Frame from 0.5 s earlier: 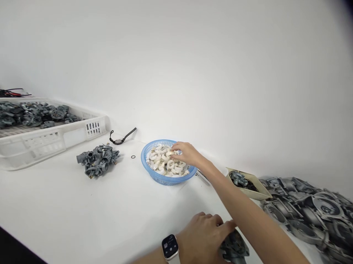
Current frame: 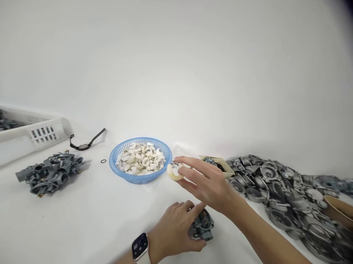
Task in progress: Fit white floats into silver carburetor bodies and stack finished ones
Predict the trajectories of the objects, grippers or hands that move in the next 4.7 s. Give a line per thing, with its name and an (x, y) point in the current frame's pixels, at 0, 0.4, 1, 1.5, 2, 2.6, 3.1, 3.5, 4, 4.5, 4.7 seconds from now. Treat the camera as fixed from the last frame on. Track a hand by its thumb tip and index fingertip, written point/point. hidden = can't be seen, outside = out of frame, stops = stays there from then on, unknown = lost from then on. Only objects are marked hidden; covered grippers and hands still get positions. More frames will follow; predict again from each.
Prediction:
cream plastic float: (175, 172) (211, 192) (204, 215) (201, 218) stops
thin metal hinge pin: hidden hidden hidden hidden hidden hidden hidden (190, 173) (209, 207) stops
left hand: (205, 250)/(207, 205) (204, 250)/(202, 203) (199, 239)/(199, 214) (206, 232)/(205, 208) (208, 227)/(207, 212) (207, 226)/(206, 212) stops
right hand: (181, 176)/(180, 175) (211, 201)/(216, 198) (198, 231)/(204, 213) (204, 182)/(202, 179) (181, 171)/(183, 168) (182, 168)/(183, 165) (186, 170)/(186, 166) (195, 176)/(189, 175) (211, 204)/(205, 203) stops

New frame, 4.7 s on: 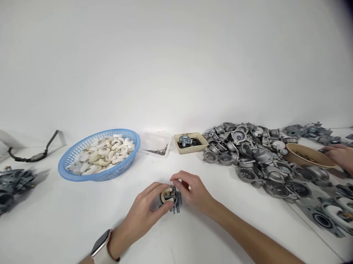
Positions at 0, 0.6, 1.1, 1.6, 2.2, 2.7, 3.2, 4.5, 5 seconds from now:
silver carburetor body: (171, 198) (171, 198) (170, 198) (170, 199) (169, 198) (168, 199) (167, 198) (166, 202) (232, 220)
cream plastic float: (167, 195) (167, 195) (166, 195) (166, 195) (166, 195) (167, 195) (166, 196) (165, 199) (236, 216)
left hand: (170, 200)/(172, 188) (169, 201)/(172, 187) (170, 201)/(171, 187) (170, 201)/(171, 188) (170, 201)/(171, 188) (160, 190)/(163, 178) (167, 210)/(170, 190) (153, 192)/(159, 184) (155, 198)/(160, 186)
right hand: (175, 181)/(170, 182) (179, 199)/(168, 184) (178, 195)/(168, 186) (179, 195)/(168, 186) (178, 195)/(169, 185) (181, 195)/(172, 182) (178, 200)/(167, 188) (169, 219)/(167, 194) (249, 230)/(226, 208)

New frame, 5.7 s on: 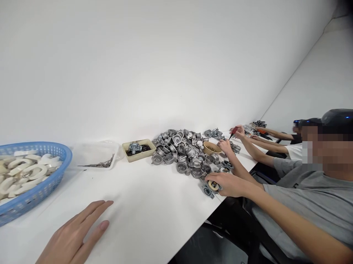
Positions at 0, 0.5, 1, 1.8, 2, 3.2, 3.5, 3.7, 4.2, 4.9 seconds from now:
silver carburetor body: (211, 188) (213, 186) (215, 184) (215, 182) (216, 181) hidden hidden hidden hidden hidden
cream plastic float: (213, 186) (217, 183) (218, 181) (219, 179) (219, 178) hidden hidden hidden hidden hidden
left hand: (102, 223)/(110, 203) (104, 224)/(113, 201) (104, 224)/(113, 201) (106, 224)/(114, 200) (107, 225)/(115, 200) (103, 212)/(109, 195) (106, 204)/(105, 190) (107, 203)/(106, 190) unknown
right hand: (221, 190)/(205, 182) (225, 189)/(207, 180) (227, 187)/(209, 179) (228, 183)/(210, 176) (227, 184)/(209, 176) unknown

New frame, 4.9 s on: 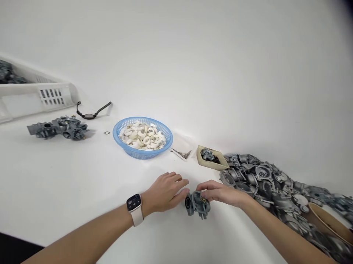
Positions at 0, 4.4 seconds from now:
left hand: (188, 193)/(188, 186) (195, 214)/(188, 193)
right hand: (200, 196)/(198, 199) (145, 152)/(143, 153)

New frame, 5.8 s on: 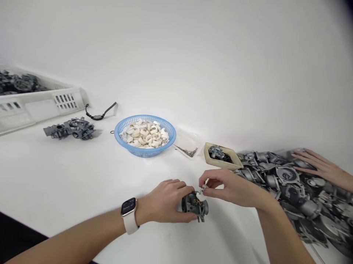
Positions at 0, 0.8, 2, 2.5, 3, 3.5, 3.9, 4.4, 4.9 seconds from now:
white plastic float: (202, 193) (214, 199) (192, 204) (193, 203) (192, 204) (191, 203) stops
thin metal hinge pin: hidden hidden hidden hidden hidden hidden (194, 153) (200, 196) (202, 198)
left hand: (195, 219)/(195, 194) (189, 221)/(194, 184) (189, 222)/(200, 187) (193, 230)/(201, 189) (189, 223)/(199, 191) (186, 222)/(201, 192) (190, 212)/(195, 193) (192, 210)/(198, 197) (194, 212)/(199, 199)
right hand: (203, 190)/(203, 190) (211, 195)/(208, 198) (212, 181)/(204, 173) (169, 131)/(167, 129) (183, 152)/(187, 151) (186, 149)/(189, 148) (193, 155)/(191, 153) (202, 190)/(201, 191) (203, 193)/(202, 195)

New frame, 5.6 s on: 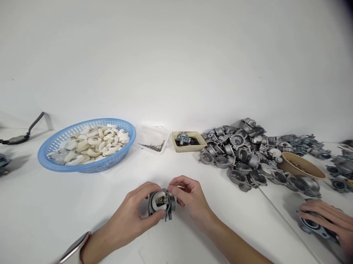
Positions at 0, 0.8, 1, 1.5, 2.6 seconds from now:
right hand: (168, 187)/(170, 188) (167, 188)/(170, 189) (166, 189)/(170, 191) (166, 188)/(169, 190) (170, 196)/(166, 197)

